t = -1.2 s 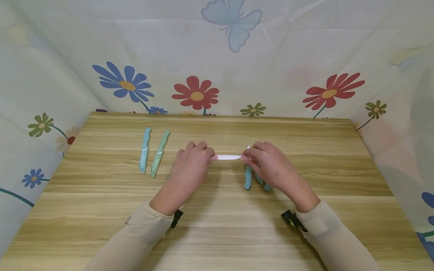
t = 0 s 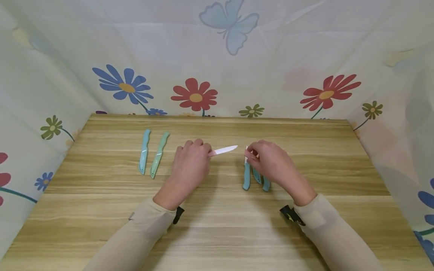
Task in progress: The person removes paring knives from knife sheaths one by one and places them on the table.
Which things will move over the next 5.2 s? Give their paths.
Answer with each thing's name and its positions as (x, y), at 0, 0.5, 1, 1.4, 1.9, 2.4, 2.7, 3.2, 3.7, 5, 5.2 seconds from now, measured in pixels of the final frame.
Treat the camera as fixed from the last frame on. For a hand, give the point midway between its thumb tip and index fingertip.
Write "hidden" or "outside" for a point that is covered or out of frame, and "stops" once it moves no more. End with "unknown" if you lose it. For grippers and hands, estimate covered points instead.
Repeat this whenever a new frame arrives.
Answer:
pink-handled paring knife: (216, 152) (217, 151) (219, 154) (223, 156) (227, 157) (229, 156) (227, 156) (225, 154) (223, 153) (221, 171) (221, 171)
pink knife sheath: (252, 154) (247, 155) (240, 158) (238, 172) (237, 182) hidden hidden hidden (235, 185) (233, 179) (233, 179)
left hand: (208, 154) (208, 155) (212, 158) (215, 157) (218, 163) (221, 162) (221, 162) (221, 163) (221, 163) (207, 155) (200, 151)
right hand: (241, 155) (236, 150) (231, 153) (231, 158) (230, 168) (234, 171) (233, 171) (232, 169) (230, 163) (221, 158) (218, 159)

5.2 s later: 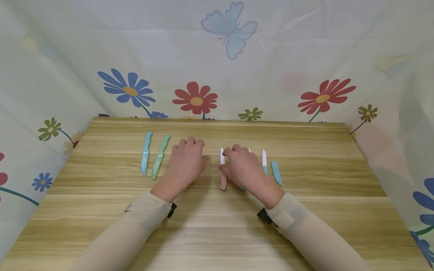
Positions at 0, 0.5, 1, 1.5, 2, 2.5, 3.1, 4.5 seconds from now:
green-handled paring knife: (161, 151) hidden hidden hidden hidden (174, 156) (178, 155) (198, 141)
green knife sheath: (157, 167) (157, 167) (157, 167) (158, 167) (162, 167) (179, 167) (184, 165) (210, 152)
left hand: (201, 152) (176, 143) (165, 139) (162, 136) (161, 135) (162, 139) (164, 141) (183, 130)
right hand: (218, 160) (209, 164) (204, 166) (199, 166) (193, 165) (186, 171) (187, 172) (212, 159)

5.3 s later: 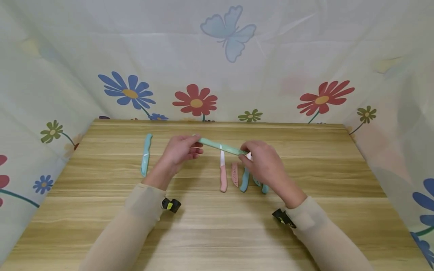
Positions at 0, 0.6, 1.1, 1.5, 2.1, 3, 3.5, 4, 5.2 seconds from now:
left hand: (198, 139) (204, 146) (205, 148) (205, 148) (205, 148) (204, 144) (213, 148) (216, 151) (214, 154)

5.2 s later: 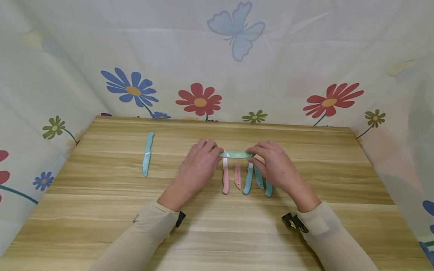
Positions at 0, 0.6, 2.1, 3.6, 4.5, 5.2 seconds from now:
right hand: (243, 157) (241, 155) (233, 161) stops

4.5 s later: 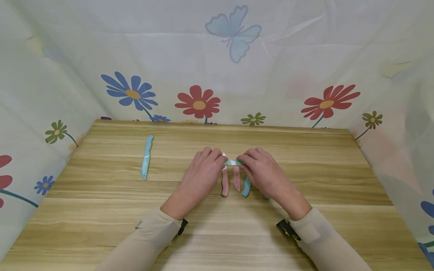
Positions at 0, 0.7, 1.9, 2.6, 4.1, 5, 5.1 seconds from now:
left hand: (220, 163) (217, 162) (216, 164) (215, 163) (214, 161) stops

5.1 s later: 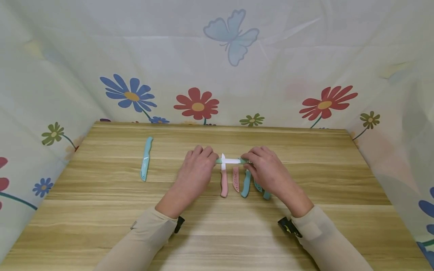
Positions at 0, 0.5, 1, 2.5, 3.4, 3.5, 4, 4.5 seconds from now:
green-handled paring knife: (221, 161) (220, 160) (217, 158) (199, 157) (202, 161) stops
green knife sheath: (244, 161) (246, 160) (249, 158) (222, 162) hidden hidden hidden hidden
left hand: (210, 161) (209, 160) (205, 159) (190, 162) (195, 169) stops
right hand: (239, 162) (240, 160) (242, 158) (214, 160) (209, 172) stops

